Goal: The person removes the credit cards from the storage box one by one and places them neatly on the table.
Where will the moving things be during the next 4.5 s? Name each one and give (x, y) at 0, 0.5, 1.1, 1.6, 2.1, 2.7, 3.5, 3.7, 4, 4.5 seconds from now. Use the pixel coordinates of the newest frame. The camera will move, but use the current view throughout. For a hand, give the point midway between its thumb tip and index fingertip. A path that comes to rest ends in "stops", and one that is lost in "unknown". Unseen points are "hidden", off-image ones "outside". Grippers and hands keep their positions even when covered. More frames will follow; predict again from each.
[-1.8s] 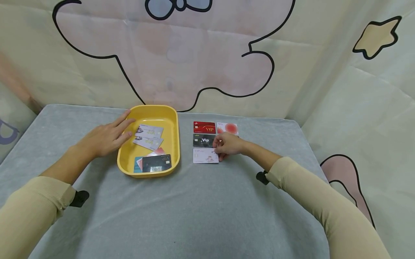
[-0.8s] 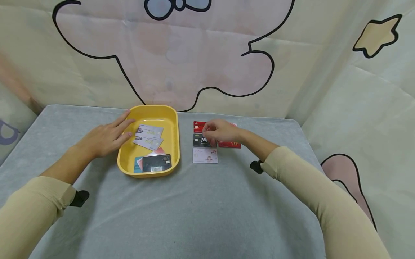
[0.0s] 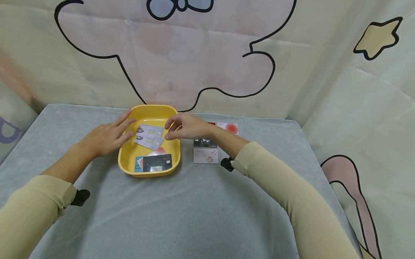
right hand: (168, 134) (156, 146) (150, 156) (148, 156) (148, 158) (146, 161) (148, 169) stops

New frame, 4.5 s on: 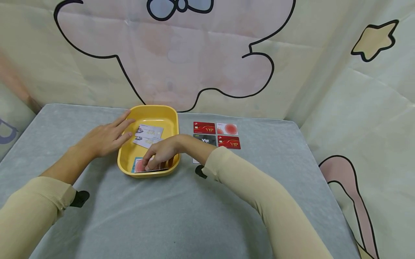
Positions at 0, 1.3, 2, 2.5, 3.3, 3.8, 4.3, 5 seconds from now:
black VIP card: (158, 169) (160, 164) (184, 154) (207, 150) (229, 152) (234, 150) (236, 154) (233, 156)
right hand: (147, 171) (152, 157) (179, 146) (204, 143) (227, 141) (236, 141) (243, 147) (243, 151)

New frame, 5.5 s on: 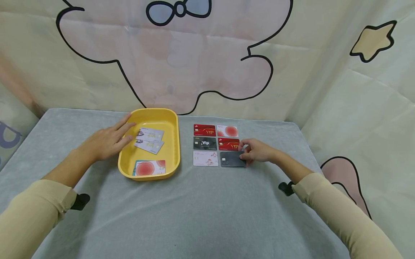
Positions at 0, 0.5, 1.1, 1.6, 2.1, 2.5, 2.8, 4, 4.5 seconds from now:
right hand: (242, 156) (242, 156) (240, 149) (213, 129) (179, 126) (160, 136) (152, 143) (145, 152) (145, 155)

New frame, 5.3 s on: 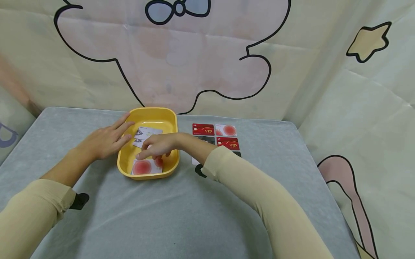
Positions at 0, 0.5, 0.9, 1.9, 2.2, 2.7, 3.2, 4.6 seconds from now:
white card with red circles: (147, 167) (147, 168) (149, 163) (158, 151) (170, 150) (187, 144) (200, 146) (207, 164)
right hand: (141, 157) (147, 163) (146, 155) (153, 145) (165, 142) (182, 137) (192, 138) (210, 155)

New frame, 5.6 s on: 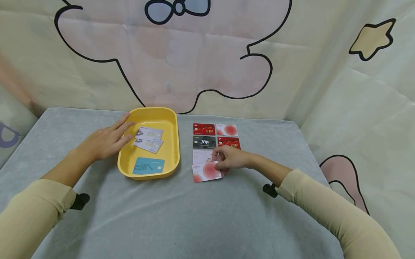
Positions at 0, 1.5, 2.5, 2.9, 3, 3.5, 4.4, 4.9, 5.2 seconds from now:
right hand: (216, 166) (210, 154) (158, 146) (148, 150) (147, 151) (145, 157) (146, 163) (145, 169) (144, 172)

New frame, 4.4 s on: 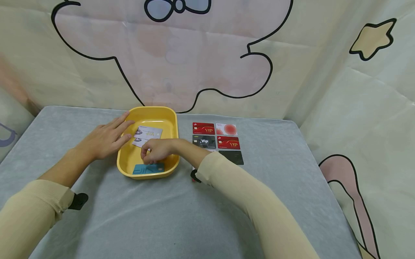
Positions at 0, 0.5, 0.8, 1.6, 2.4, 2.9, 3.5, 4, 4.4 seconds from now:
teal VIP card: (148, 169) (149, 172) (149, 174) (150, 173) (155, 170) (163, 168) (197, 160) (220, 160) (226, 160)
right hand: (145, 163) (144, 169) (144, 171) (145, 173) (152, 165) (156, 158) (193, 151) (220, 151) (227, 150)

